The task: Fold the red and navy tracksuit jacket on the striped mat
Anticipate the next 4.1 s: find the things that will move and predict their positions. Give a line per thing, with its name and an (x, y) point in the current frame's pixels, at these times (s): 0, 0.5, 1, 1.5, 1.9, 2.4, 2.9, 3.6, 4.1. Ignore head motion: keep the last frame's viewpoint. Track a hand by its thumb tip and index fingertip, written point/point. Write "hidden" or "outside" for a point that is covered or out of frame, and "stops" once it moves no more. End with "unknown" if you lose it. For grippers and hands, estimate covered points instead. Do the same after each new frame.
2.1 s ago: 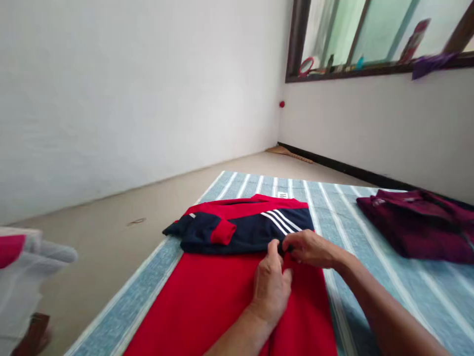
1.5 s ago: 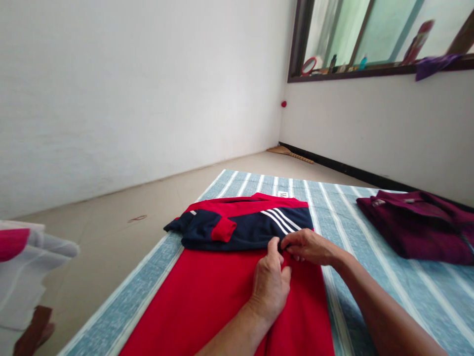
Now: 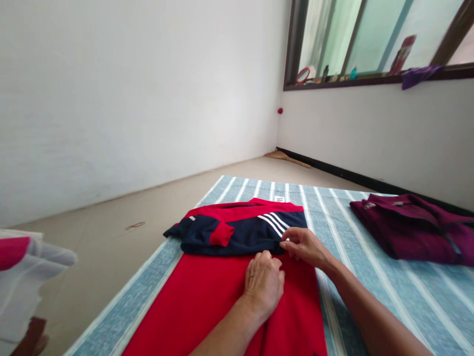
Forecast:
left hand: (280, 272)/(279, 273) (262, 262)/(266, 259) (263, 246)/(266, 248) (266, 249)/(270, 247) (268, 248)/(270, 247) (266, 246)/(267, 249) (232, 243)/(238, 224) (163, 179)/(167, 174) (166, 152)/(172, 144)
right hand: (281, 243)/(281, 245) (278, 248)/(278, 253) (274, 253)/(279, 253) (280, 254)/(278, 253) (279, 254)/(279, 256) (276, 248)/(277, 258) (273, 252)/(276, 260) (272, 250)/(274, 259) (269, 253)/(272, 259)

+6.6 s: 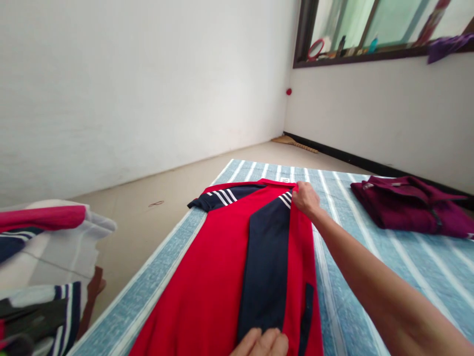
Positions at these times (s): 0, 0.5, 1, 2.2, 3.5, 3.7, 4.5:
red and navy tracksuit jacket: (244, 259) (247, 265) (245, 248) (250, 278) (247, 284) (247, 287) (247, 288)
right hand: (293, 192)/(294, 189) (276, 212)/(279, 203) (276, 202)/(282, 198) (269, 235)/(276, 220) outside outside outside

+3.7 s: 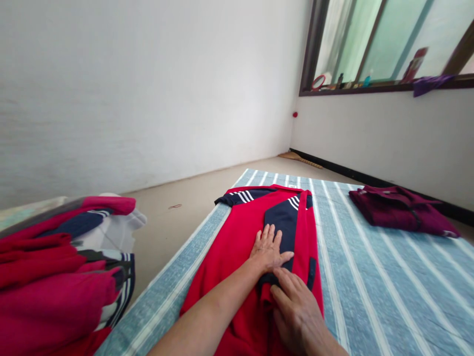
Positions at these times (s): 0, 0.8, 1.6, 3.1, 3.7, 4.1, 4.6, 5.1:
left hand: (293, 252)/(280, 232) (293, 252)/(280, 232) (252, 299)/(269, 274) (262, 303)/(280, 295) (267, 305)/(280, 295) (267, 310)/(280, 294) (267, 311)/(280, 296) (270, 316)/(284, 306)
right hand: (281, 304)/(268, 298) (283, 300)/(270, 293) (285, 297)/(274, 299) (306, 310)/(277, 305) (306, 314)/(292, 317) (293, 317)/(291, 317) (298, 316)/(294, 324) (286, 312)/(295, 328)

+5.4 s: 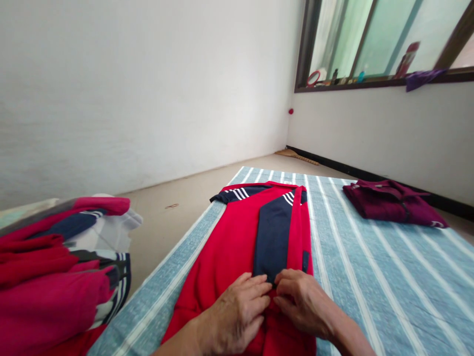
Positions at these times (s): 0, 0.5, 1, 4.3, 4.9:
red and navy tracksuit jacket: (256, 253) (255, 250) (255, 250) (257, 239) (257, 246)
left hand: (262, 318)/(275, 309) (287, 275)/(289, 255) (294, 285)/(293, 258) (284, 219)/(271, 208) (280, 226)/(267, 215)
right hand: (281, 298)/(283, 312) (291, 265)/(285, 271) (290, 263)/(283, 267) (250, 292)/(249, 280) (248, 304)/(249, 280)

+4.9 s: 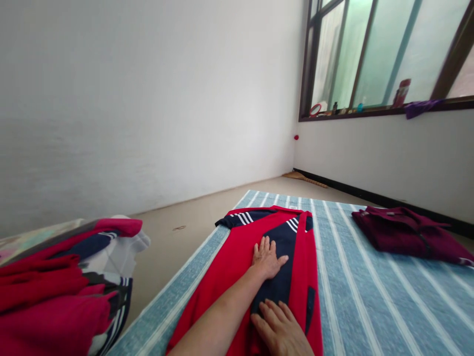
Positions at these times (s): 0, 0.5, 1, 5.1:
red and navy tracksuit jacket: (262, 277) (262, 281) (264, 286) (286, 277)
left hand: (286, 255)/(273, 242) (286, 267)/(274, 251) (276, 286)/(270, 266) unknown
right hand: (250, 350)/(251, 318) outside/(249, 321) outside/(250, 324) (310, 216)/(317, 225)

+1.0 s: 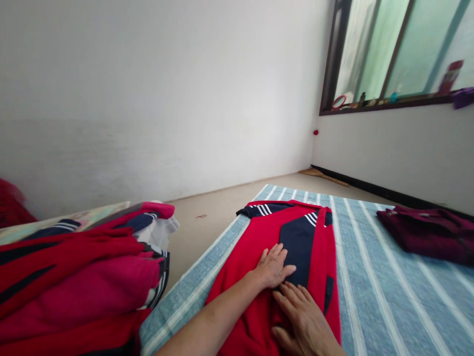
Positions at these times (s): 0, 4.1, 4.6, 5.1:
red and navy tracksuit jacket: (283, 267) (302, 263) (300, 260) (298, 265)
right hand: (277, 328)/(270, 295) (329, 208)/(336, 218) (327, 219)/(338, 223) (330, 249)/(336, 254)

